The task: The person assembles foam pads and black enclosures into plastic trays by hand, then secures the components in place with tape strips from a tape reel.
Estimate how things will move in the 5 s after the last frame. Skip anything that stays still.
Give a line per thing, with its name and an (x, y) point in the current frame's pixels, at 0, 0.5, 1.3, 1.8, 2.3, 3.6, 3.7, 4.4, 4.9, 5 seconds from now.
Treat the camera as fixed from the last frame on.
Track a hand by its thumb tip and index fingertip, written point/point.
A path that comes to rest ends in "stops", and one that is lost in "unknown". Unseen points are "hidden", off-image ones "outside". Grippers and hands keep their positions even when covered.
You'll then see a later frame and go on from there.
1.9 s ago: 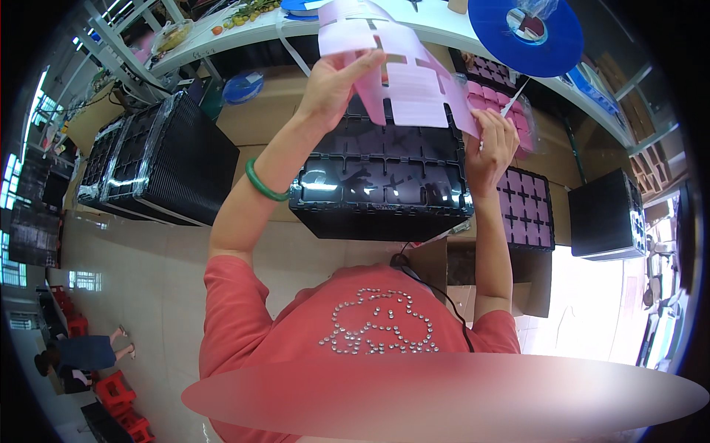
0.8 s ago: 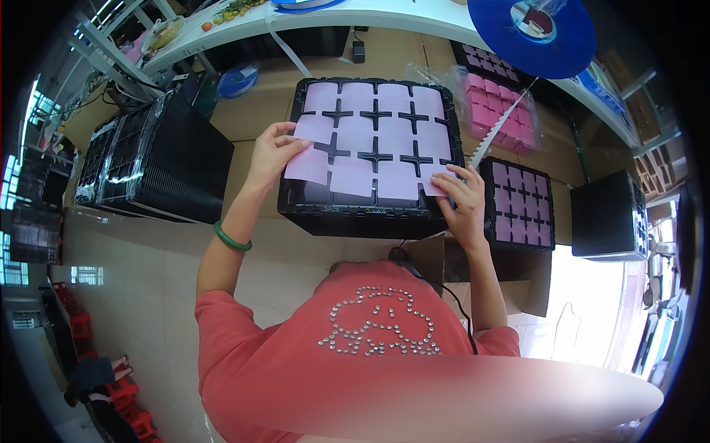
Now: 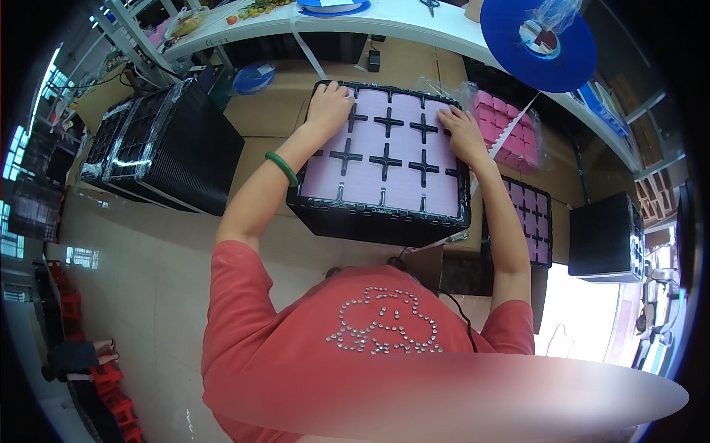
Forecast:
pink foam sheet: (386, 146) (384, 147) (385, 149) (453, 217) (535, 246) (521, 219) stops
black plastic tray: (386, 148) (386, 148) (383, 151) (450, 214) (532, 247) (522, 215) stops
white notched tape strip: (510, 127) (510, 127) (510, 127) (510, 127) (510, 127) (544, 177) (543, 179) (544, 197) (533, 195) (529, 189)
left hand: (345, 106)/(349, 102) (315, 108)/(321, 97) (298, 160)/(301, 149) (347, 242)/(344, 213) (497, 250)/(496, 237) (475, 244)/(479, 252) (472, 246)/(476, 254) (487, 267)/(485, 278) (489, 275)/(486, 283) (490, 274)/(486, 283)
right hand: (454, 127)/(440, 114) (469, 135)/(452, 120) (465, 173)/(468, 174) (532, 264)/(528, 256) (561, 269)/(560, 271) (480, 237)/(473, 235) (479, 239)/(473, 237) (436, 187)/(437, 185) (434, 193)/(437, 191) (436, 192)/(439, 191)

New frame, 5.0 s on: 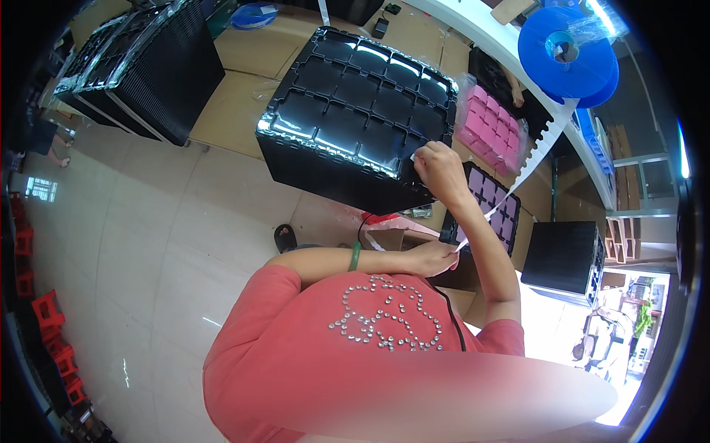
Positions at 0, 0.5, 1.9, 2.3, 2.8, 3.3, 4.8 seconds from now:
white notched tape strip: (532, 163) (528, 165) (526, 163) (518, 156) (517, 156) (522, 154) (435, 71)
small white tape piece: hidden hidden (441, 89) (432, 88) (433, 87) (456, 113) hidden
left hand: (457, 257)/(451, 267) (454, 247)/(448, 261) (439, 257)/(436, 270) (430, 247)/(426, 261) (428, 246)/(423, 262) (424, 247)/(422, 262) (347, 162)/(344, 184)
right hand: (420, 158)/(423, 158) (421, 152)/(422, 152) (448, 90)/(451, 89) (436, 86)/(437, 85) (439, 86)/(439, 86) (464, 121)/(465, 123) (333, 37)/(335, 38)

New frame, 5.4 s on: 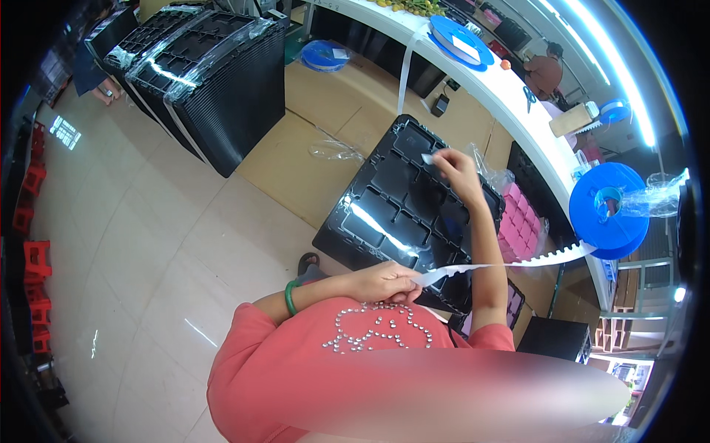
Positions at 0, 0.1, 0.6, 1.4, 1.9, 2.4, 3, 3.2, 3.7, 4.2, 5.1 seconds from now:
white notched tape strip: (521, 264) (516, 262) (535, 292) (493, 288) (486, 266) (497, 269) (516, 299) (525, 309) (530, 318) (518, 290) (542, 299)
small white tape piece: (427, 158) (466, 223) hidden hidden hidden hidden hidden hidden hidden hidden hidden
small white tape piece: hidden hidden (458, 300) (367, 201) (367, 203) (365, 203) (366, 203) (376, 214) (364, 197) (360, 199) hidden
left hand: (415, 286)/(406, 302) (416, 286)/(408, 302) (426, 311)/(423, 325) (385, 312)/(386, 320) (385, 287)/(385, 296) (390, 289)/(389, 297) (407, 315)/(403, 324) (417, 326)/(412, 337) (436, 337)/(429, 348) (430, 307)/(423, 318) (467, 356)/(465, 358)
right hand: (438, 162)/(437, 167) (467, 216)/(468, 225) (462, 305)/(459, 303) (373, 198)/(376, 194) (373, 199)/(376, 195) (371, 200)/(376, 196) (371, 203)/(374, 199) (388, 213)/(389, 210) (374, 193)/(375, 189) (365, 199)/(368, 195) (483, 357)/(483, 353)

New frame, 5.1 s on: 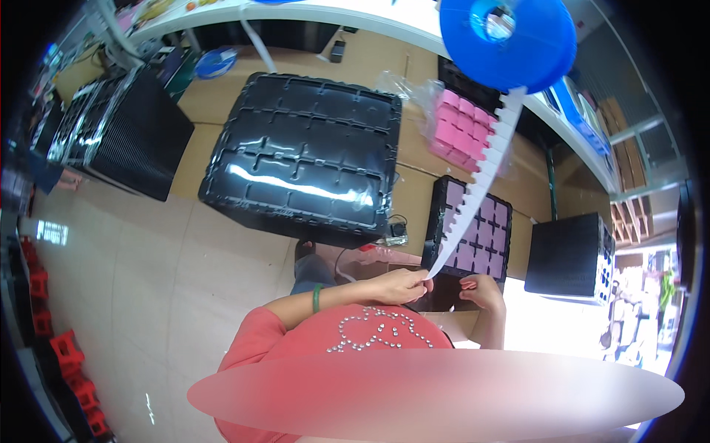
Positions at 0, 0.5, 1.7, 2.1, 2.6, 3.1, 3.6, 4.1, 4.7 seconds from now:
pink foam sheet: hidden (466, 134) (398, 87) (301, 93) (309, 121) (299, 130) (288, 84) (289, 121) (327, 83)
white notched tape strip: (483, 183) (477, 197) (449, 171) stops
left hand: (421, 291)/(423, 293) (412, 284)/(416, 285) (387, 266)/(400, 235) (298, 114)/(300, 98) (240, 154)/(247, 148) (229, 143)/(237, 136) (211, 97)/(218, 87) (225, 161)/(233, 154) (226, 92)/(236, 81)
right hand: (462, 286)/(461, 281) (450, 149)/(450, 144) (420, 89)/(422, 83) (340, 125)/(338, 100) (373, 177)/(368, 168) (378, 186)/(370, 175) (418, 153)/(408, 134) (381, 188)/(367, 174) (436, 140)/(426, 120)

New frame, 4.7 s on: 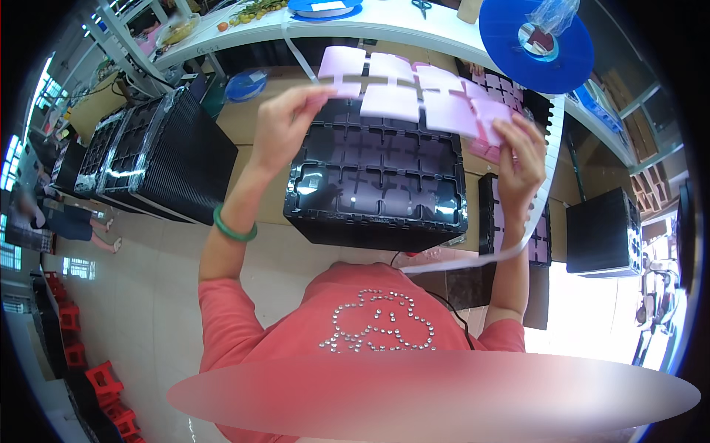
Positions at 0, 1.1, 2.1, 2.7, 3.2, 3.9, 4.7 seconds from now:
pink foam sheet: (416, 94) (382, 150) (379, 153) (378, 155) (378, 155) (466, 171) (515, 230)
black plastic tray: (377, 161) (377, 161) (377, 161) (377, 161) (377, 161) (463, 173) (514, 231)
left hand: (322, 100)/(331, 90) (302, 190)/(313, 179) (320, 118)/(332, 108) (302, 198)/(320, 186) (282, 182)/(290, 165) (396, 193)/(386, 168) (485, 241)/(482, 230)
right hand: (503, 139)/(497, 124) (442, 215)/(439, 207) (429, 130)/(428, 120) (442, 216)/(438, 197) (469, 190)/(466, 179) (532, 210)/(527, 206) (548, 246)/(548, 246)

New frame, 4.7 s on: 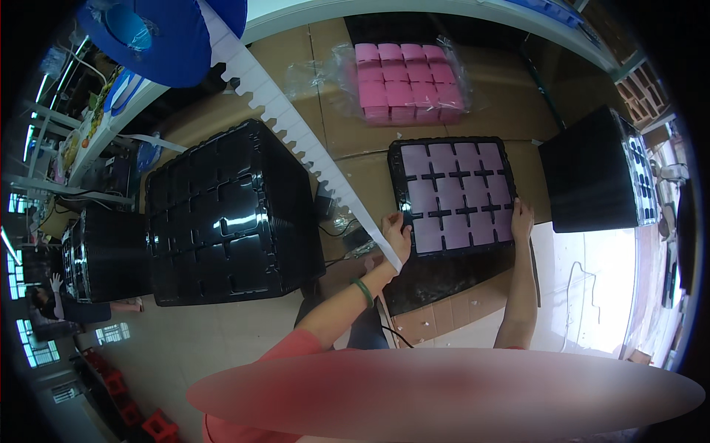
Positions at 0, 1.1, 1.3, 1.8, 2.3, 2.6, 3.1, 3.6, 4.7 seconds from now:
pink foam sheet: (460, 194) (446, 177) stops
black plastic tray: (458, 195) (444, 178) stops
white notched tape strip: (305, 144) (297, 159) (322, 143) (316, 156) (292, 191) (269, 193) (245, 194) (258, 188) (169, 215)
small white tape piece: hidden hidden hidden hidden (228, 248) (228, 246) (224, 249) (358, 317) hidden
left hand: (409, 227)/(401, 213) (306, 257)/(326, 220) (302, 292)/(328, 270) (261, 309)/(294, 330) (256, 350)/(287, 359) (245, 350)/(277, 360) (237, 351)/(266, 362) (228, 342)/(260, 354) (161, 355)/(185, 359)
right hand: (517, 202)/(520, 199) (356, 208)/(341, 197) (309, 228)/(287, 216) (281, 270)/(270, 260) (228, 242)/(229, 235) (227, 241)/(232, 235) (226, 247)/(228, 243) (340, 300)/(349, 298) (135, 264)/(138, 257)

